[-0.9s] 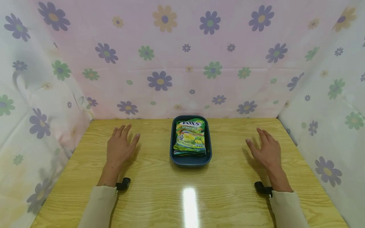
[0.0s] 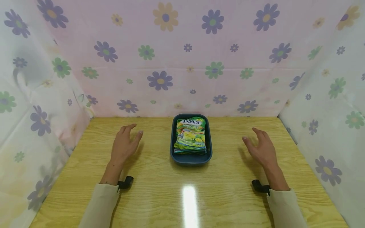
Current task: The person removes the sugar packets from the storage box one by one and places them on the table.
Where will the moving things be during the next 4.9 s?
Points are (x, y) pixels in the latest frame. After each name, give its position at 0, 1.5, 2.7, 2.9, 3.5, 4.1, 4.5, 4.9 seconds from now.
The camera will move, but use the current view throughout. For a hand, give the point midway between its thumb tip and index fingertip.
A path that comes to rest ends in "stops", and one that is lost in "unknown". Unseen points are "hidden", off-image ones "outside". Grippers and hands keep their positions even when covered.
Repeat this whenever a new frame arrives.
left hand: (136, 128) (159, 126) (170, 128) stops
right hand: (245, 133) (223, 125) (202, 122) (200, 123) (195, 128) stops

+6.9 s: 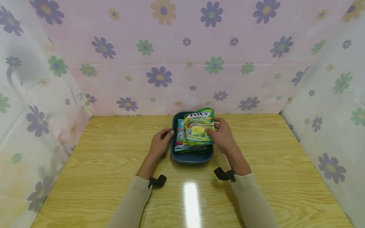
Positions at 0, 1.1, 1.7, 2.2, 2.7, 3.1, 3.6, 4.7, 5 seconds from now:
green Fox's candy packet: (199, 127) (217, 121) (224, 121) (229, 122) (228, 125) (226, 127) stops
right hand: (206, 123) (224, 117) (232, 117) (237, 118) (235, 121) (233, 123) (232, 124) (235, 124) (235, 122)

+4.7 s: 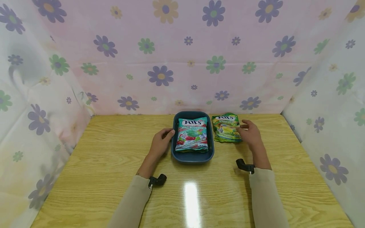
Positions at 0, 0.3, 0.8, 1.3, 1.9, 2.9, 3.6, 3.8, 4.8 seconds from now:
right hand: (236, 124) (236, 121) (232, 117) (223, 117) (211, 120) (195, 129) (194, 131) (194, 131) (196, 128)

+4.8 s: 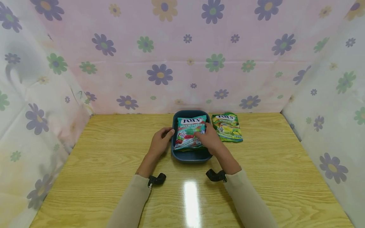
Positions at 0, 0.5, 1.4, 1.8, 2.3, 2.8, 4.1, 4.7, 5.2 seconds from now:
teal Fox's candy packet: (190, 132) (190, 132) (190, 131) (195, 130) (198, 129) (205, 128) (224, 121) (233, 119) (241, 118)
right hand: (196, 127) (194, 126) (194, 126) (199, 124) (204, 123) (211, 121) (230, 116) (240, 114) (247, 114)

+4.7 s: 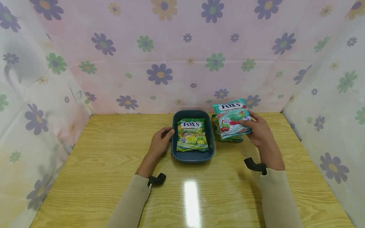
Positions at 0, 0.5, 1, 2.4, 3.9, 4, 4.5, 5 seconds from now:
teal Fox's candy packet: (233, 119) (242, 118) (248, 120) (257, 126) stops
right hand: (240, 114) (248, 114) (254, 116) (263, 122) (268, 122) (268, 121) (264, 114) (254, 110)

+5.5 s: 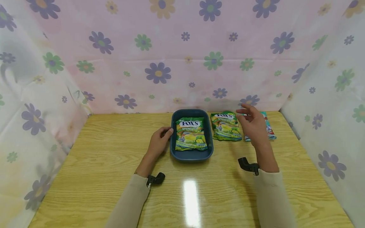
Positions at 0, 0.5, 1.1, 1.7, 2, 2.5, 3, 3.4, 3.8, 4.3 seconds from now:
right hand: (236, 108) (217, 113) (199, 123) (192, 127) (191, 128) (192, 130) stops

